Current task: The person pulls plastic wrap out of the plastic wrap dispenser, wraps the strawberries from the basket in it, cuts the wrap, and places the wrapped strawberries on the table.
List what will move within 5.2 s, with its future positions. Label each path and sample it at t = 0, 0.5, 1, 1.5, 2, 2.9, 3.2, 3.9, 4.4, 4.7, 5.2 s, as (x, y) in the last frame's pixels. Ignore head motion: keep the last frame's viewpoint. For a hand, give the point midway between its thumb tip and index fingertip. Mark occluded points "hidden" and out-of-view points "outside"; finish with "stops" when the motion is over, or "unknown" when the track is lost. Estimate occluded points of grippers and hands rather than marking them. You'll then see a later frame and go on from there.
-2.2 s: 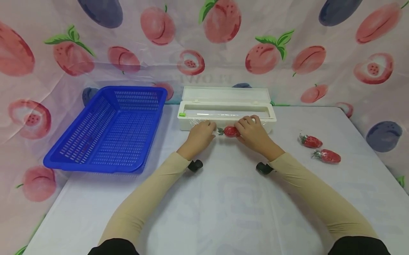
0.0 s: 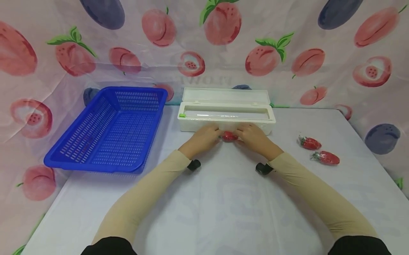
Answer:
left hand: (221, 138) (195, 120) (190, 118) stops
right hand: (236, 138) (223, 129) (195, 122) (191, 120) (190, 120) (197, 117) (201, 116) (216, 116) (226, 117) (236, 118) (246, 119)

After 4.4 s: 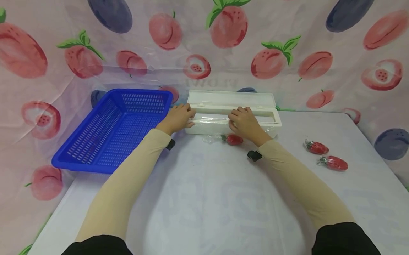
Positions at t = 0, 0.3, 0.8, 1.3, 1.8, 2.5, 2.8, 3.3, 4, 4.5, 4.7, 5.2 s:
red strawberry: (234, 140) (234, 140) (234, 140) (234, 140) (234, 140) (234, 140) (234, 140) (232, 139) (234, 161) stops
clear plastic wrap sheet: (229, 133) (229, 133) (229, 133) (229, 133) (229, 133) (229, 133) (229, 133) (229, 137) (232, 151) (229, 158) stops
left hand: (194, 122) (194, 121) (194, 121) (194, 122) (194, 121) (195, 121) (196, 120) (222, 136) (227, 160) (226, 164) (227, 163) (229, 161)
right hand: (231, 120) (241, 121) (251, 122) (258, 122) (269, 124) (273, 122) (243, 138) (237, 138) (237, 161) stops

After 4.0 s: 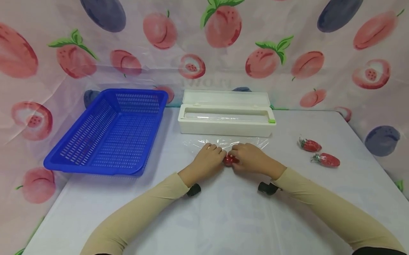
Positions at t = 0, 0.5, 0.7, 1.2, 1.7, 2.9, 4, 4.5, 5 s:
red strawberry: (229, 160) (226, 162) (228, 161) (228, 160) (227, 157) (225, 156) (230, 150) (228, 151) (234, 153)
clear plastic wrap sheet: (228, 149) (225, 156) (227, 157) (227, 158) (226, 156) (229, 159) (227, 155) (227, 155) (234, 154)
left hand: (223, 159) (222, 163) (223, 162) (225, 160) (225, 156) (219, 159) (223, 153) (226, 152) (232, 155)
right hand: (232, 160) (230, 159) (230, 163) (231, 161) (231, 157) (238, 165) (235, 150) (228, 158) (238, 153)

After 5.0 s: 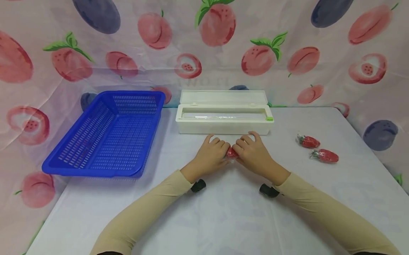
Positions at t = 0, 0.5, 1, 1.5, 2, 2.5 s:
red strawberry: (232, 152) (242, 153) (261, 149) (292, 149) (299, 149) (302, 149)
clear plastic wrap sheet: (232, 153) (242, 153) (261, 149) (292, 149) (299, 149) (302, 149)
left hand: (230, 154) (240, 153) (254, 148) (282, 148) (290, 148) (297, 145)
right hand: (236, 152) (245, 152) (262, 151) (295, 151) (303, 151) (305, 153)

